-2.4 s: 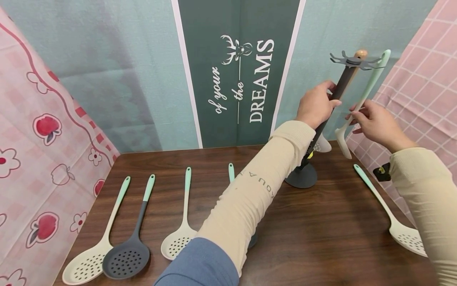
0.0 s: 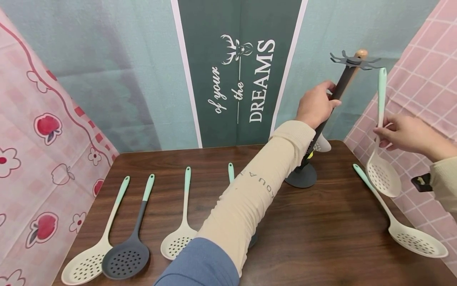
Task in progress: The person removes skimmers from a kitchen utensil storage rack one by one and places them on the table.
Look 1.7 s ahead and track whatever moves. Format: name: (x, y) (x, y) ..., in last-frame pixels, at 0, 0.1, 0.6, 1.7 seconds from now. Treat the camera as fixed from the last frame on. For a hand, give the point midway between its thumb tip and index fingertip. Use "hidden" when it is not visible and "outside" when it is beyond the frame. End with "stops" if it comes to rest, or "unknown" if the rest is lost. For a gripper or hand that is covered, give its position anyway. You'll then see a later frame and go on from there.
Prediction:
cream skimmer with mint handle: (379, 132) (380, 134) (379, 157) (374, 180)
right hand: (385, 134) (385, 136) (385, 154) (377, 178)

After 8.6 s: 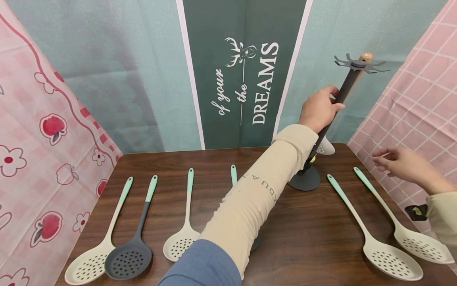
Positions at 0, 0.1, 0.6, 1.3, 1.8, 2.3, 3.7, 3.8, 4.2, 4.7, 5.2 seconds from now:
right hand: (384, 158) (385, 154) (386, 135) (377, 121) (365, 114) (354, 108) (341, 111) (341, 111) (343, 112) (344, 114) (349, 114)

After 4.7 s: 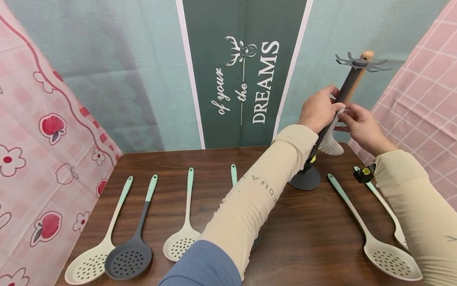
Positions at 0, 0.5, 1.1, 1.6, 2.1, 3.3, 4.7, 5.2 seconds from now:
white skimmer with wooden handle: (341, 110) (344, 107) (347, 105) (353, 109) (350, 122) (338, 161) hidden hidden
right hand: (345, 113) (350, 113) (353, 111) (358, 112) (356, 120) (342, 151) unknown

